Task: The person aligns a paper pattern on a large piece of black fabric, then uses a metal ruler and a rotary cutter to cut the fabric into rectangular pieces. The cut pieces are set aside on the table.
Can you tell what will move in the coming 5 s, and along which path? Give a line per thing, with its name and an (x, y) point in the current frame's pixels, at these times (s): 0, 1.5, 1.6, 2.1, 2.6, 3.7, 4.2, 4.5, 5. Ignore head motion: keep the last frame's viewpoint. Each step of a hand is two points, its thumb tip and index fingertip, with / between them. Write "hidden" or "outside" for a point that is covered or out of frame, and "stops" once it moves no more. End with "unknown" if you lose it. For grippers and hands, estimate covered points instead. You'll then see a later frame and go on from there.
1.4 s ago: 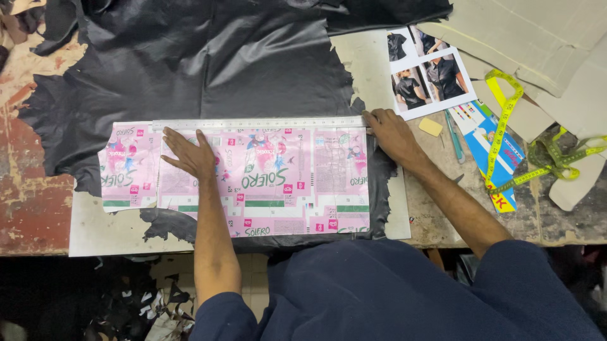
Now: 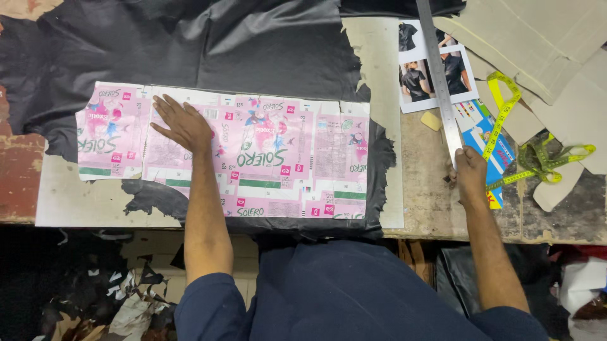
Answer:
long metal ruler: (438, 76) (436, 113) stops
left hand: (184, 99)/(158, 89) (194, 116)/(172, 109) (193, 117)/(171, 110) (200, 121)/(179, 110) (188, 140)/(189, 116) (129, 137)/(113, 119) (161, 134)/(131, 109) (209, 154)/(183, 115) (197, 153)/(172, 116)
right hand: (457, 148)/(449, 156) (304, 151)/(334, 118) (299, 153)/(324, 121) (256, 171)/(275, 139) (206, 166)/(222, 135) (162, 111)/(170, 77) (173, 145)/(190, 111) (309, 168)/(348, 148) (382, 167)/(437, 144)

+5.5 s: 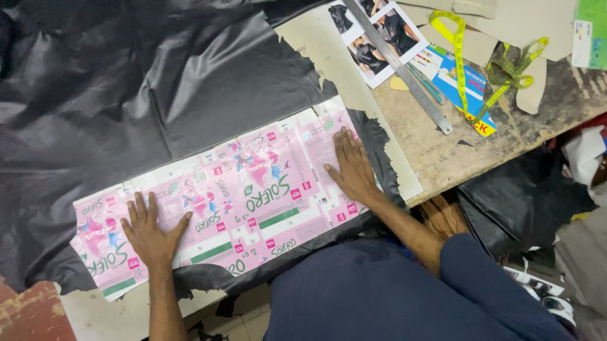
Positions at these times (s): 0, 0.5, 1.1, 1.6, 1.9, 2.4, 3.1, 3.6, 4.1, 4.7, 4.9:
pink printed paper pattern: (230, 197) (235, 197) (208, 210) (196, 226) (188, 222) hidden hidden hidden hidden hidden hidden
large black leather hide: (161, 118) (161, 118) (161, 118) (161, 118) (161, 118) (161, 118) (161, 118) (199, 176) (187, 172) stops
left hand: (191, 215)/(150, 194) (188, 215)/(148, 194) (177, 216)/(146, 199) (187, 212)/(162, 194) (176, 204)/(152, 187) (87, 291)/(76, 286) (182, 297)/(166, 302) (180, 306)/(174, 311) (189, 316)/(186, 317) (189, 317)/(187, 313) (184, 313)/(184, 311)
right hand: (326, 165)/(339, 133) (362, 182)/(373, 157) (264, 288)/(251, 276) (253, 316)/(235, 309) (251, 302)/(234, 288) unknown

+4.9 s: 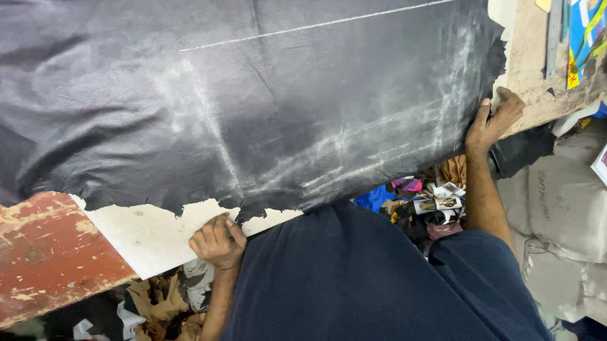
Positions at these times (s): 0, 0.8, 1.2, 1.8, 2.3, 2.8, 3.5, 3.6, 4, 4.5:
long metal ruler: (555, 14) (555, 14) (555, 14) (555, 14) outside outside (451, 59) (442, 56) (458, 66) (452, 64)
large black leather hide: (261, 47) (264, 27) (283, 23) (289, 31) (294, 31) (298, 22) (271, 19) stops
left hand: (226, 218)/(222, 214) (200, 212)/(195, 209) (372, 178)/(365, 169) (389, 173)/(391, 165) (391, 186)/(397, 179) (396, 181)/(404, 177) (409, 119)/(402, 88) (424, 97)/(419, 48) (438, 80)/(441, 12) (433, 87)/(436, 18)
right hand: (486, 98)/(500, 89) (473, 99)/(485, 83) (478, 88)/(479, 81) (500, 66)/(506, 55) (515, 43)/(553, 15) (516, 43)/(528, 32) (430, 166)/(424, 166) (424, 167)/(418, 166) (419, 167)/(412, 167) (417, 168)/(410, 169)

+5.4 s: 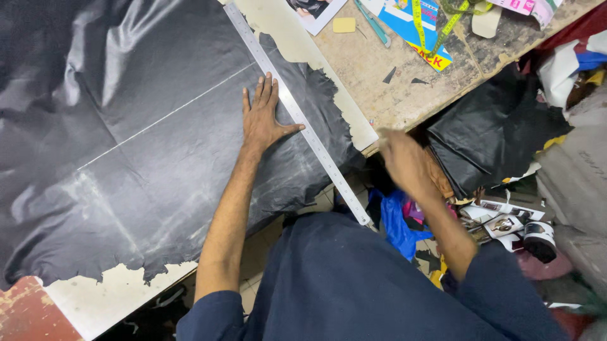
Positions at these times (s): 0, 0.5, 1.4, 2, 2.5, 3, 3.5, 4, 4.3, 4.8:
long metal ruler: (296, 112) (296, 112) (296, 112) (296, 112) (296, 112) (296, 112) (359, 26) outside (242, 103) (227, 101)
teal utility cutter: (374, 25) (368, 14) (268, 50) (361, 187) (329, 78) (374, 190) (443, 76) (389, 15) (345, 54) (311, 95)
ragged black leather strip: hidden hidden hidden (333, 107) (335, 112) (362, 108) stops
left hand: (305, 131)/(273, 79) (307, 133)/(275, 80) (312, 140)/(277, 79) (312, 137)/(277, 77) (313, 133)/(277, 73) (315, 131)/(277, 73) (266, 167)/(260, 160) (306, 213)/(308, 211) (251, 234)/(242, 247) (188, 237)/(187, 249)
right hand: (380, 141)/(381, 131) (370, 11)/(372, 2) (262, 52)/(257, 37) (358, 193)/(355, 176) (318, 86)/(333, 75) (360, 192)/(364, 195) (426, 82)/(426, 84) (375, 30)/(376, 33) (341, 69)/(340, 70) (318, 91)/(308, 91)

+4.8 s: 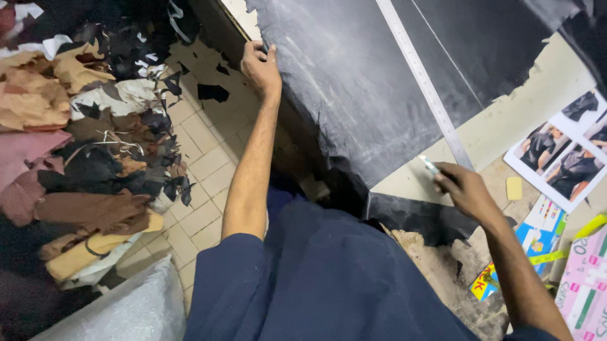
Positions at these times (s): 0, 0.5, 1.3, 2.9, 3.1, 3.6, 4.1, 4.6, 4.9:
teal utility cutter: (432, 169) (318, 61) (294, 50) (415, 209) (387, 186) (407, 126) (373, 61) (291, 8) (286, 6)
left hand: (275, 44)/(262, 43) (270, 42)/(264, 50) (271, 43)/(266, 52) (266, 29)/(259, 39) (268, 29)/(262, 38) (267, 40)/(262, 46) (266, 53)/(255, 44) (265, 16)/(257, 13) (264, 14)/(258, 13)
right hand: (437, 175)/(433, 165) (318, 71)/(310, 54) (299, 59)/(289, 43) (423, 219)/(405, 200) (391, 199)/(379, 181) (408, 137)/(409, 120) (377, 73)/(370, 51) (298, 16)/(288, 1) (296, 16)/outside

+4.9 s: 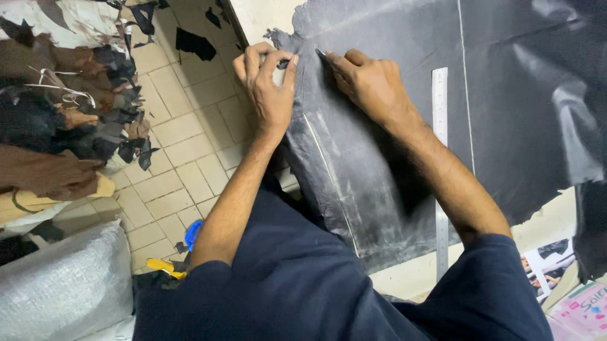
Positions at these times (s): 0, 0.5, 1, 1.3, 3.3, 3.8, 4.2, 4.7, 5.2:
teal utility cutter: (328, 61) (328, 60) (332, 61) (338, 66) (398, 223) (410, 282) (426, 288) (351, 257) (287, 170)
left hand: (298, 61)/(291, 58) (289, 58)/(301, 38) (288, 57)/(298, 35) (288, 56)/(295, 35) unknown
right hand: (335, 77)/(328, 53) (338, 73)/(330, 53) (338, 73)/(330, 52) (343, 78)/(334, 56) (396, 231)/(394, 213) (408, 291)/(407, 270) (416, 297)/(424, 280) (343, 259)/(359, 248) (283, 176)/(291, 156)

